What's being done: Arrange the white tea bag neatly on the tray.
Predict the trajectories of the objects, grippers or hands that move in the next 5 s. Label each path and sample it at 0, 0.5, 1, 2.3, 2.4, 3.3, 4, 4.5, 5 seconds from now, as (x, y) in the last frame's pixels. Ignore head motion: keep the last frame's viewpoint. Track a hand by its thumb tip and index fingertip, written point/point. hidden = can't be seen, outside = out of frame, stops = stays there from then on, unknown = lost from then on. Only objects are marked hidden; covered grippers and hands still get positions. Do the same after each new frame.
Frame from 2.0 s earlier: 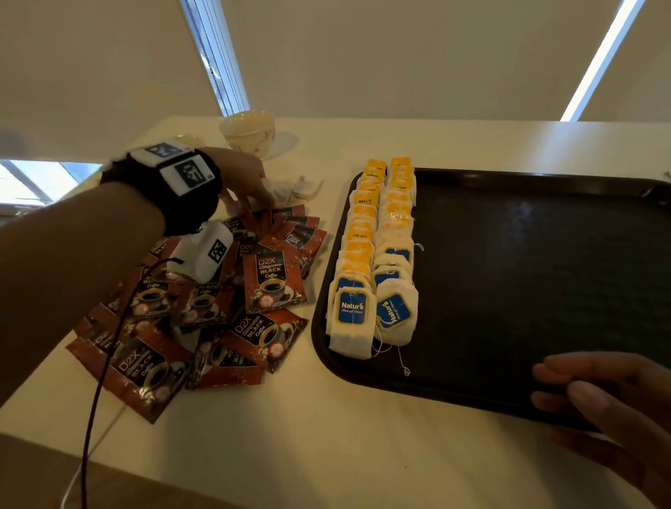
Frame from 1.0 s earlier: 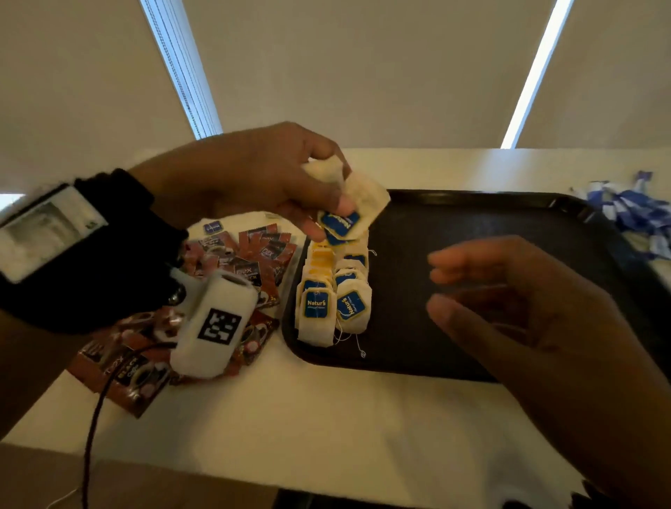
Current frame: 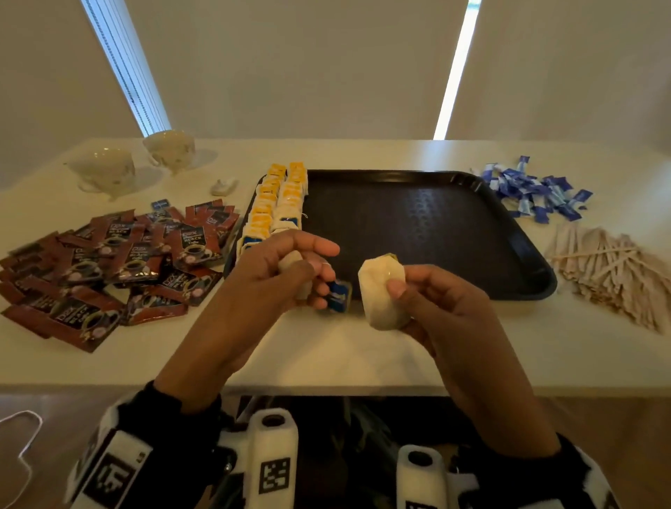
white tea bag with blue tag: (382, 292) (448, 360) (409, 365) (432, 373) (436, 363) (406, 368) (401, 353) (404, 354) (409, 352)
white tea bag with blue tag: (295, 269) (318, 320) (356, 317) (383, 311) (371, 321) (367, 343) (364, 333) (373, 336) (378, 326)
left hand: (316, 263)/(338, 253) (328, 336)/(357, 278) (354, 329)/(368, 281) (361, 300)/(376, 307) (373, 310)/(385, 311) (356, 314)/(376, 303) (370, 296)/(388, 282) (364, 303)/(380, 320) (368, 321)/(372, 309)
right hand: (390, 288)/(382, 278) (423, 323)/(437, 360) (355, 354)/(358, 329) (403, 326)/(393, 329) (402, 321)/(396, 324) (370, 309)/(361, 315) (373, 295)/(374, 301) (377, 301)/(365, 319) (382, 300)/(375, 317)

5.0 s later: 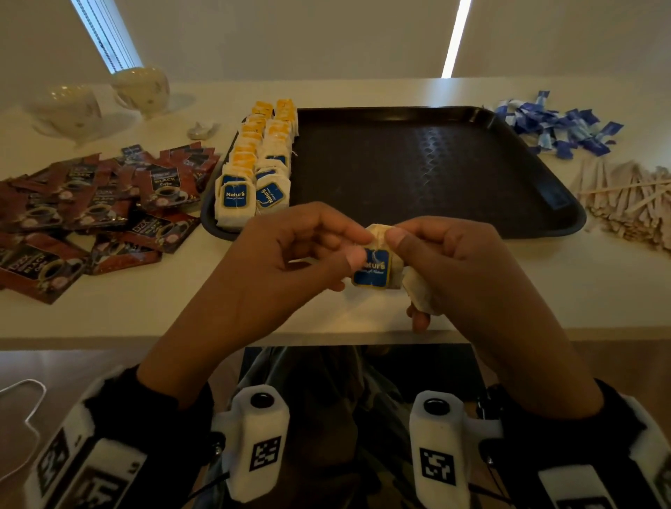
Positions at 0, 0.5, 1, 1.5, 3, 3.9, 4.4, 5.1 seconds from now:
white tea bag with blue tag: (416, 289) (416, 291) (408, 298) (403, 306) (401, 295) (404, 282) (379, 291) (378, 233)
white tea bag with blue tag: (380, 259) (374, 260) (368, 272) (354, 276) (351, 255) (351, 253) (335, 253) (280, 204)
left hand: (367, 251)/(372, 239) (350, 249)/(348, 232) (350, 251)/(348, 226) (343, 236)/(336, 218) (346, 232)/(339, 211) (344, 230)/(336, 208) (335, 249)/(338, 233) (277, 189)/(275, 183)
right hand: (384, 230)/(376, 249) (385, 230)/(371, 246) (371, 241)/(360, 255) (369, 243)/(347, 264) (352, 240)/(343, 247) (366, 223)/(346, 239) (333, 235)/(316, 250) (328, 199)/(317, 196)

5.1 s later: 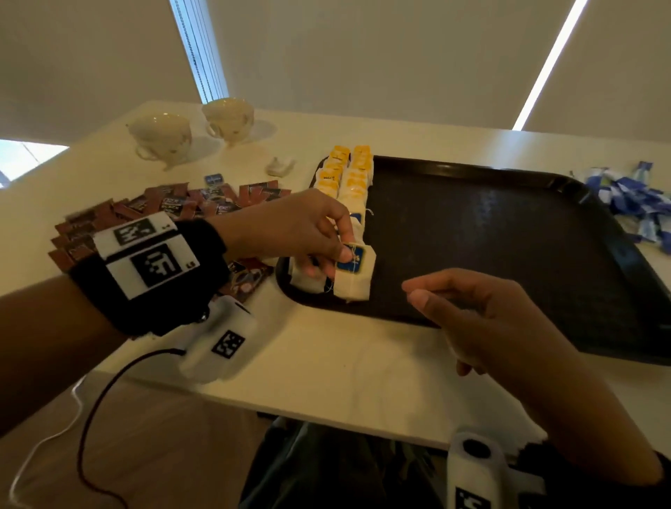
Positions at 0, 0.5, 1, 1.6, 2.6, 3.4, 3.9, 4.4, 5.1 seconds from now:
white tea bag with blue tag: (467, 344) (467, 301) (478, 257) (471, 284) (440, 249) (444, 245) (422, 230) (402, 216) (513, 263)
white tea bag with blue tag: (354, 273) (358, 278) (347, 273) (341, 251) stops
white tea bag with blue tag: (214, 185) (214, 185) (214, 185) (214, 185) (217, 164) (208, 153) (310, 144) (354, 177) (442, 204)
left hand: (353, 255)/(352, 248) (366, 293)/(381, 265) (350, 277)/(360, 266) (229, 178)/(234, 171) (217, 170)/(220, 153) (190, 3)/(192, 7) outside outside (364, 291)/(369, 291)
right hand: (414, 292)/(402, 285) (420, 246)/(419, 256) (426, 206)/(427, 221) (400, 252)/(402, 263) (395, 212)/(384, 246) (372, 214)/(377, 220) (324, 149)/(384, 120) (361, 156)/(348, 175) (458, 179)/(425, 201)

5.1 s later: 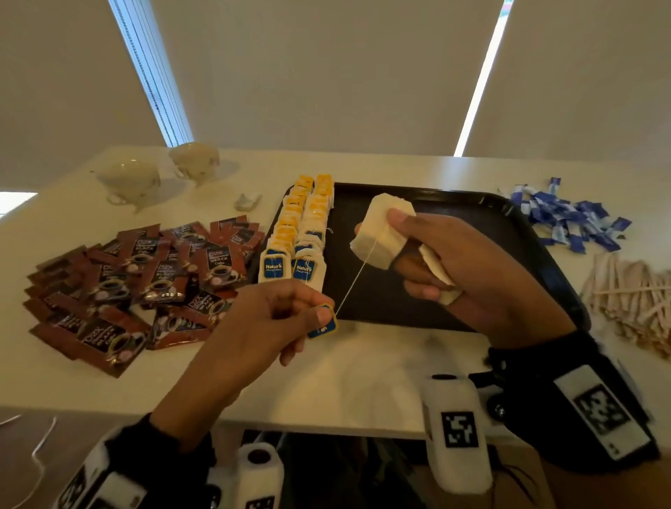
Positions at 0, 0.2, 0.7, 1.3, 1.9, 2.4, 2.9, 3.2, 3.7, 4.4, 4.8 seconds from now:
white tea bag with blue tag: (438, 273) (427, 318) (398, 341) (397, 328) (397, 333) (390, 339) (406, 322) hidden hidden hidden (408, 318)
white tea bag with blue tag: (382, 231) (361, 284) (350, 308) (350, 290) (351, 297) (346, 299) (285, 237) (297, 279) (283, 281) hidden hidden
left hand: (328, 308)/(333, 307) (326, 297)/(329, 297) (336, 253)/(342, 243) (322, 272)/(324, 269) (339, 276)/(334, 272) (341, 276)/(336, 262) (269, 217)/(270, 220) (296, 257)/(294, 258) (290, 271)/(292, 251) (290, 290)/(298, 286) (340, 280)/(339, 271)
right hand: (390, 211)/(368, 229) (360, 262)/(341, 294) (340, 288)/(349, 277) (360, 266)/(349, 278) (357, 273)/(348, 298) (344, 283)/(334, 306) (370, 270)/(376, 258) (354, 327)/(351, 304) (354, 326)/(352, 306) (357, 325)/(350, 311) (379, 242)/(355, 265)

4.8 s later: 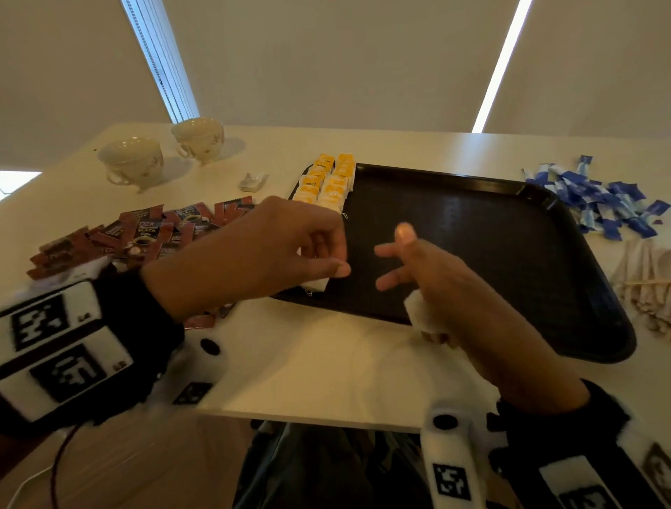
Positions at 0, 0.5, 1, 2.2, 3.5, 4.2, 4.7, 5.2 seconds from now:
white tea bag with blue tag: (421, 312) (428, 306) (313, 258) (314, 275) (337, 266) stops
crumpled white tea bag without tag: (252, 182) (252, 182) (252, 182) (252, 182) (264, 157) (321, 200) (335, 229) (338, 230)
left hand: (348, 269)/(347, 259) (418, 285)/(424, 267) (306, 247)/(306, 239) (329, 273)/(343, 255) (263, 151)/(264, 151) (316, 207)/(318, 194) (342, 228)/(338, 229) (345, 218)/(353, 201)
right hand: (391, 228)/(365, 252) (433, 186)/(335, 240) (374, 321)/(373, 307) (378, 298)/(371, 298) (346, 262)/(341, 226) (341, 257)/(332, 243) (338, 261)/(335, 252) (338, 255)/(357, 237)

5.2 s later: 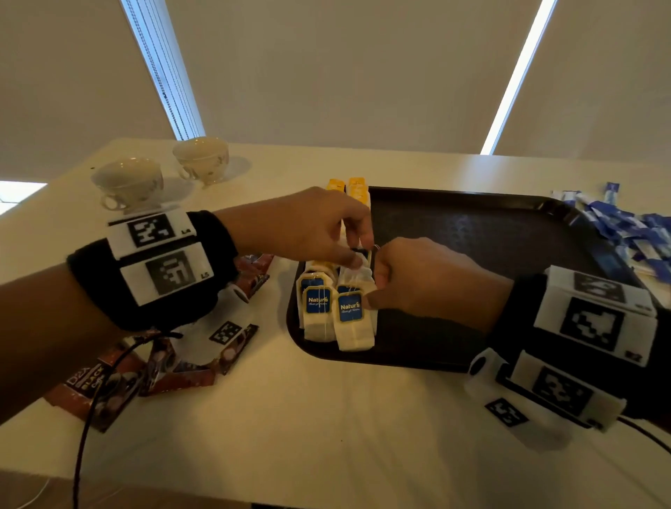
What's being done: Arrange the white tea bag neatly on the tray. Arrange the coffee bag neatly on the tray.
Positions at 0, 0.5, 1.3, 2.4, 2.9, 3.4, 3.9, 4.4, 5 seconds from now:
bunch of red-brown coffee sachets: (250, 273) (250, 273) (250, 273) (250, 273) (250, 273) (250, 273) (228, 271) (227, 136) (381, 106)
left hand: (364, 259)/(372, 239) (361, 291)/(369, 265) (377, 324)/(405, 294) (194, 150)/(207, 128) (183, 188)/(202, 175) (227, 304)/(253, 226) (243, 292)/(259, 241) (250, 141)/(246, 111) (401, 115)/(378, 64)
right hand: (355, 301)/(378, 283) (356, 296)/(375, 305) (395, 330)/(405, 325) (336, 214)/(356, 232) (337, 181)/(338, 209) (349, 167)/(371, 175) (417, 211)/(408, 205) (397, 158)/(392, 153) (378, 161)/(366, 127)

